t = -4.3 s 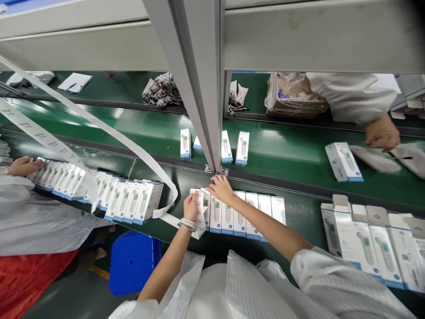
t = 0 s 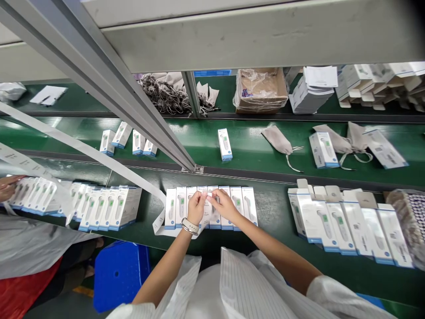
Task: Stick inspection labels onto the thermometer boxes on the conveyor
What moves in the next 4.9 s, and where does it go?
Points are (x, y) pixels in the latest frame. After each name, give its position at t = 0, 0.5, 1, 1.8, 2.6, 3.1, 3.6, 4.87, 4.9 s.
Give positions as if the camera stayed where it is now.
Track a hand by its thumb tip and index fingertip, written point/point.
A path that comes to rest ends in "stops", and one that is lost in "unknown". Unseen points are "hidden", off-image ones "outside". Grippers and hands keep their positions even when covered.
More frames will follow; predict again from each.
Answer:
long white label strip: (206, 209) (215, 206) (212, 207) (223, 210) (225, 207) (221, 212) (236, 221) (235, 212) (236, 212)
left hand: (206, 194)/(204, 202) (212, 189)/(212, 196) (208, 190)/(207, 199) (223, 192)/(219, 201) (224, 190)/(222, 199) (220, 195)/(218, 205) (234, 201)/(230, 210) (234, 193)/(232, 203) (234, 193)/(232, 203)
right hand: (209, 197)/(212, 200) (218, 188)/(217, 188) (215, 193)/(213, 185) (226, 196)/(229, 202) (230, 197)/(224, 189) (228, 192)/(225, 187) (239, 206)/(241, 211) (238, 191)/(237, 186) (239, 189)/(237, 185)

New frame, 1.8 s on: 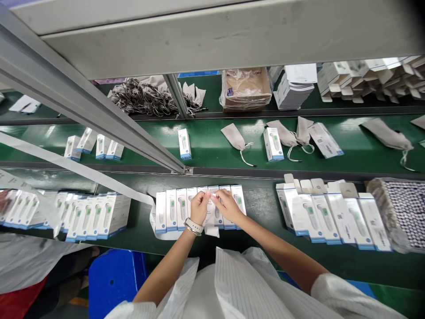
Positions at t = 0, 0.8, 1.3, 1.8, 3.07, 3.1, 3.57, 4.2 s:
long white label strip: (211, 211) (215, 207) (208, 213) (222, 221) (224, 212) (224, 212) (241, 211) (243, 204)
left hand: (209, 193)/(206, 203) (213, 190)/(211, 199) (207, 196)/(206, 206) (220, 202)/(216, 211) (221, 193)/(220, 203) (221, 193)/(220, 203) (240, 200)/(238, 194) (238, 189)/(240, 195)
right hand: (213, 197)/(216, 202) (220, 197)/(213, 189) (215, 193)/(212, 187) (225, 206)/(227, 210) (227, 190)/(226, 185) (227, 189)/(226, 185) (245, 199)/(242, 197) (246, 188)/(245, 193)

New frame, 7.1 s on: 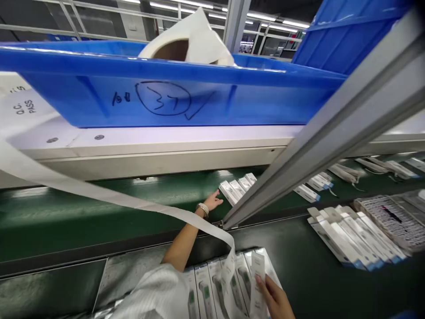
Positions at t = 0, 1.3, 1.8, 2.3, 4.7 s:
long white label strip: (258, 279) (199, 251) stops
row of thermometer boxes: (239, 189) (245, 189) (253, 199) (251, 197) (276, 197)
left hand: (223, 201)/(220, 192) (255, 186)/(243, 182) unknown
right hand: (258, 281)/(257, 287) (295, 196)/(292, 191) (274, 193)/(273, 192) (288, 180)/(285, 180) (292, 185)/(292, 183)

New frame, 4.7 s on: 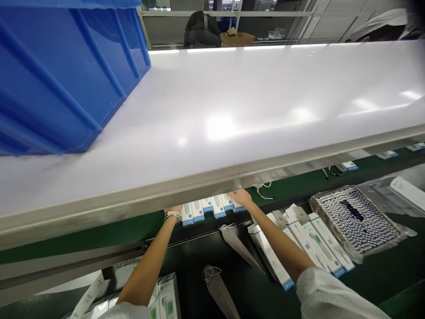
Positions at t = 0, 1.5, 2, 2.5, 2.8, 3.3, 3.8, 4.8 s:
long white label strip: (90, 297) (90, 297) (90, 297) (90, 297) (90, 297) (90, 297) (90, 281) outside
row of thermometer boxes: (209, 206) (203, 203) (208, 314) outside outside outside outside outside

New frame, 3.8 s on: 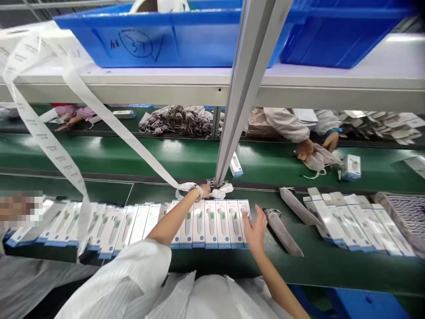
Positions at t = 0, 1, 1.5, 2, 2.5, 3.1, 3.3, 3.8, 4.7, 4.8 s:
long white label strip: (188, 187) (184, 227) (185, 246) (181, 242) (186, 237) (148, 240) (130, 234) (138, 189) (169, 213) (169, 213)
left hand: (211, 195)/(210, 194) (181, 269)/(186, 272) (180, 256)/(180, 240) (176, 235)/(180, 235) (181, 225)/(182, 230) (130, 218)/(132, 229) unknown
right hand: (246, 214)/(256, 206) (185, 216)/(179, 228) (189, 253)/(184, 252) (181, 239)/(181, 241) (185, 231)/(186, 233) (168, 218)/(168, 206) (148, 227)/(142, 217) (161, 187)/(162, 178) (186, 209)/(177, 201) (183, 209)/(176, 201)

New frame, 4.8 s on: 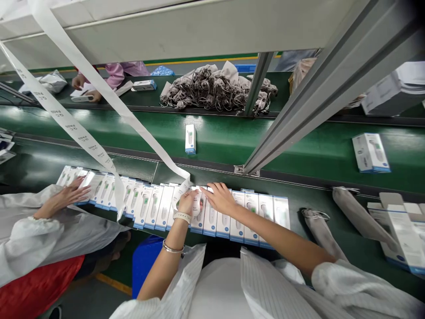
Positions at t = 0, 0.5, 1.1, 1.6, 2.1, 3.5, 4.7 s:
long white label strip: (193, 197) (196, 202) (210, 207) (211, 205) (212, 205) (211, 204) (219, 211)
left hand: (199, 190)/(198, 195) (197, 192)/(199, 197) (212, 193)/(210, 202) (213, 194)/(216, 193) (213, 196)/(215, 195) (214, 190)/(213, 197) (217, 207)/(218, 199)
right hand: (207, 198)/(200, 188) (205, 190)/(202, 184) (215, 197)/(218, 203) (217, 195)/(215, 195) (218, 195)/(217, 198) (224, 194)/(219, 188) (225, 206)/(223, 204)

